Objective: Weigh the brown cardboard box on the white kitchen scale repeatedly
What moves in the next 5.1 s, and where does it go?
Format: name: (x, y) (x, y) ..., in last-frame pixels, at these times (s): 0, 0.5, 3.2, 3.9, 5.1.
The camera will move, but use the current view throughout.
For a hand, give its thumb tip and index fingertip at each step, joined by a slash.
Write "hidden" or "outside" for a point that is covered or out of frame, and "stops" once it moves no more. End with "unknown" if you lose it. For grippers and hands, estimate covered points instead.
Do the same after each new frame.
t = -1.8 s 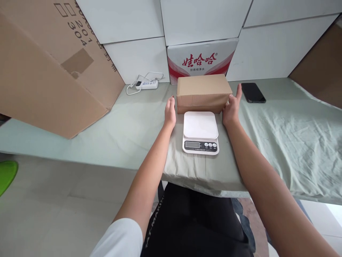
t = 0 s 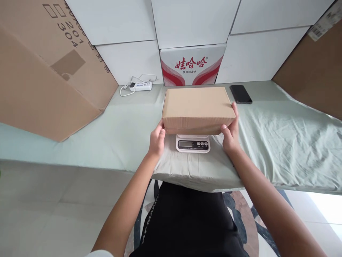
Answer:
brown cardboard box: (198, 111) (197, 111) (195, 95) (195, 95) (201, 107)
left hand: (162, 128)/(169, 117) (161, 128)/(169, 117) (162, 98)/(167, 96) (168, 100)/(174, 99) (169, 128)/(168, 114)
right hand: (220, 130)/(229, 103) (221, 129)/(230, 104) (214, 101)/(220, 84) (210, 102)/(215, 88) (220, 123)/(240, 99)

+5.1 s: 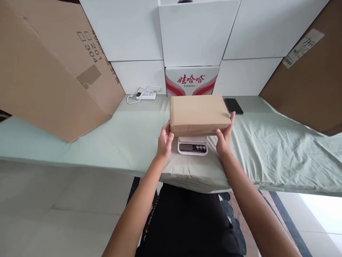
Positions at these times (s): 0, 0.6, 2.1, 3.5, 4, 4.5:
left hand: (172, 132)/(171, 121) (171, 130)/(170, 122) (158, 125)/(161, 122) unknown
right hand: (215, 128)/(231, 110) (214, 130)/(223, 114) (227, 122)/(231, 136) unknown

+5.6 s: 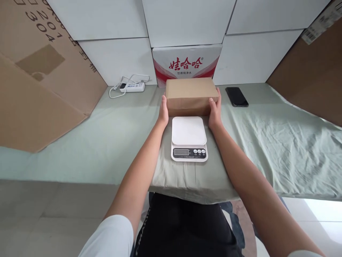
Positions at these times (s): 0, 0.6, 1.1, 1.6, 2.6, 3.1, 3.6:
brown cardboard box: (191, 97) (191, 97) (191, 97) (197, 104) (193, 116) stops
left hand: (160, 92)/(172, 91) (146, 97)/(155, 94) (161, 98)/(170, 98) (163, 126)/(169, 115) (148, 134)/(148, 117) (147, 133)/(157, 119) (149, 133)/(160, 119)
right hand: (210, 99)/(212, 86) (214, 100)/(219, 91) (208, 103)/(209, 90) (216, 125)/(232, 96) (244, 127)/(250, 109) (241, 121)/(228, 116) (237, 122)/(222, 127)

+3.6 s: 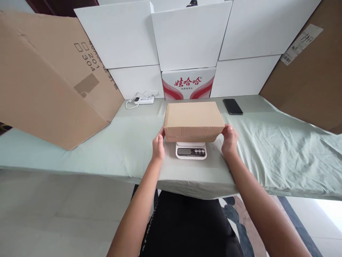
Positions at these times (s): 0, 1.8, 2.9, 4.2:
brown cardboard box: (193, 121) (191, 109) (192, 108) (194, 112)
left hand: (159, 134)/(167, 125) (151, 110)/(155, 109) (169, 111)/(175, 113) (169, 125)/(172, 114)
right hand: (229, 125)/(218, 131) (215, 112)/(223, 104) (208, 114)/(206, 106) (211, 127)/(224, 108)

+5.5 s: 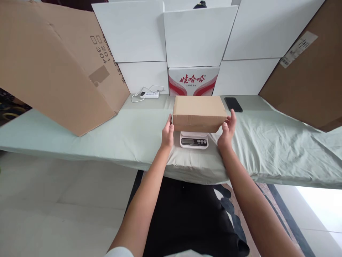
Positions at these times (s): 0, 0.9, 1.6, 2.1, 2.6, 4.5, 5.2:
brown cardboard box: (199, 114) (200, 110) (200, 110) (200, 110) (201, 111) (193, 103) (193, 103)
left hand: (173, 122)/(173, 113) (165, 150)/(187, 167) (154, 128)/(167, 137) (168, 113)/(170, 113) (171, 119)/(174, 115) (153, 107)/(147, 113) (146, 103)/(146, 110)
right hand: (223, 123)/(229, 109) (162, 217)/(154, 202) (222, 149)/(218, 157) (234, 115)/(228, 114) (219, 122)/(218, 112) (219, 105)/(226, 113) (228, 99)/(227, 111)

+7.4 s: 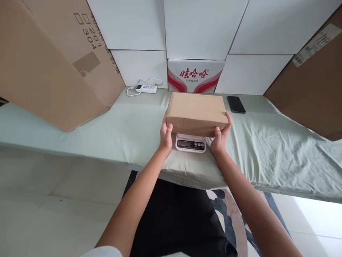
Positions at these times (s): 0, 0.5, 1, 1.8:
left hand: (170, 123)/(172, 112) (172, 123)/(172, 111) (170, 122)/(172, 112) (160, 121)/(158, 112)
right hand: (215, 128)/(224, 113) (221, 126)/(226, 112) (224, 126)/(227, 112) (245, 121)/(239, 115)

